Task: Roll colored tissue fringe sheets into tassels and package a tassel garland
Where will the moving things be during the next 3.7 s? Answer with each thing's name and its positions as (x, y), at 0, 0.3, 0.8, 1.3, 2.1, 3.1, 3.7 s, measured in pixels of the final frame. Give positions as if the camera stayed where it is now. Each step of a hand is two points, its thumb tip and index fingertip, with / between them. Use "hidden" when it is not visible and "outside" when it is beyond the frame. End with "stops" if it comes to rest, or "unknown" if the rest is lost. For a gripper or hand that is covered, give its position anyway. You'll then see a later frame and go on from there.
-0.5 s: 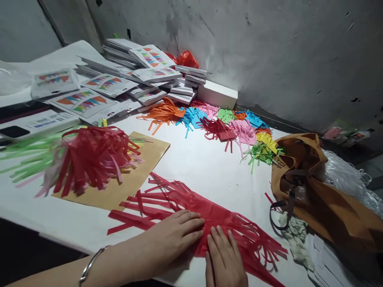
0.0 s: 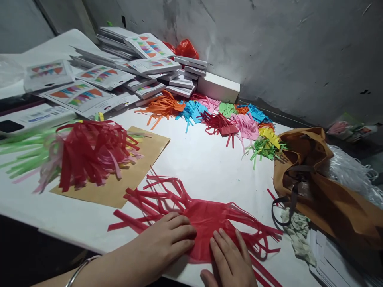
red tissue fringe sheet: (205, 226) (206, 224) (210, 228) (214, 229) (203, 230) (200, 232) (203, 236)
left hand: (186, 246)/(200, 250) (179, 234)/(192, 237) (188, 211)/(194, 218) (189, 210)/(194, 215) (190, 225)/(191, 234) (193, 229)/(189, 235) (187, 219)/(186, 225)
right hand: (206, 264)/(208, 243) (224, 247)/(217, 241) (228, 226)/(225, 226) (250, 252)/(246, 234) (214, 244)/(209, 240) (202, 240)/(196, 238) (220, 232)/(217, 239)

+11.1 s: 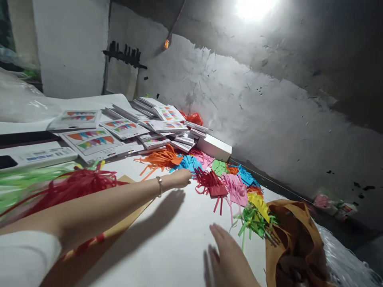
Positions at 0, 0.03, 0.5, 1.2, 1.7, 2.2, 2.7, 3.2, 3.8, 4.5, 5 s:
left hand: (192, 182)/(191, 179) (193, 182)/(193, 179) (190, 179)/(191, 175) (185, 182)/(184, 182) (190, 180)/(190, 179) (188, 179)/(189, 176) (189, 178)/(189, 177) (189, 178)/(190, 177) (189, 182)/(189, 181) (191, 185)/(192, 183) (195, 181)/(196, 180)
right hand: (216, 250)/(209, 226) (217, 235)/(211, 215) (211, 183)/(214, 180) (187, 177)/(189, 178) (183, 180)/(186, 179) (182, 182)/(185, 175) (187, 182)/(190, 181) (185, 178)/(188, 177) (194, 176)/(196, 176) (190, 185)/(190, 178) (194, 180)/(196, 179)

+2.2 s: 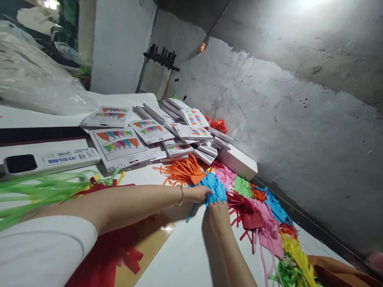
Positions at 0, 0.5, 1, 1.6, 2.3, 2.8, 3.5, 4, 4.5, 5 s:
blue tissue fringe sheet: (214, 189) (214, 190) (216, 190) (214, 192) (213, 189) (217, 190) (226, 195) (251, 271) outside hidden
left hand: (211, 201)/(212, 197) (212, 200)/(211, 197) (212, 200)/(212, 197) (212, 206)/(212, 203) (214, 210)/(214, 206) (221, 207)/(221, 204) (227, 157)/(225, 154) (236, 245)/(246, 221) outside unknown
right hand: (204, 204)/(208, 196) (209, 205)/(212, 204) (207, 199)/(211, 197) (218, 198)/(220, 198) (214, 210)/(214, 201) (219, 205)/(221, 203) (244, 235)/(239, 241) (261, 283)/(246, 273) outside unknown

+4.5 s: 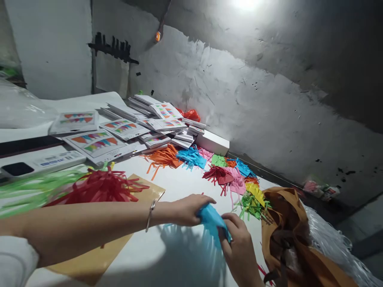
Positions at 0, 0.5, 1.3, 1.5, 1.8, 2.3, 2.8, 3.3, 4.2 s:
blue tissue fringe sheet: (212, 220) (225, 251) outside outside outside outside outside outside outside
left hand: (200, 222)/(215, 207) (204, 271)/(211, 258) (156, 238)/(160, 229) outside/(184, 285) outside outside outside outside outside
right hand: (223, 228)/(216, 225) (254, 254)/(240, 241) outside outside outside outside outside outside outside

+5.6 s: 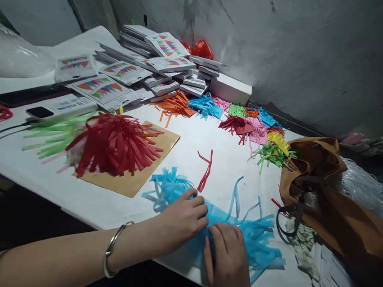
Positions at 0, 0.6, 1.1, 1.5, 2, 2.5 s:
blue tissue fringe sheet: (212, 223) (206, 222) (207, 219) (205, 225) (204, 223) (205, 217)
left hand: (203, 222)/(200, 226) (194, 208)/(190, 214) (198, 215)/(197, 218) (193, 216)/(190, 221) (194, 207)/(190, 212) (199, 215)/(194, 221)
right hand: (212, 239)/(208, 230) (222, 219)/(220, 226) (208, 228)/(203, 223) (218, 238)/(211, 232) (216, 224)/(212, 223) (207, 228)/(199, 228)

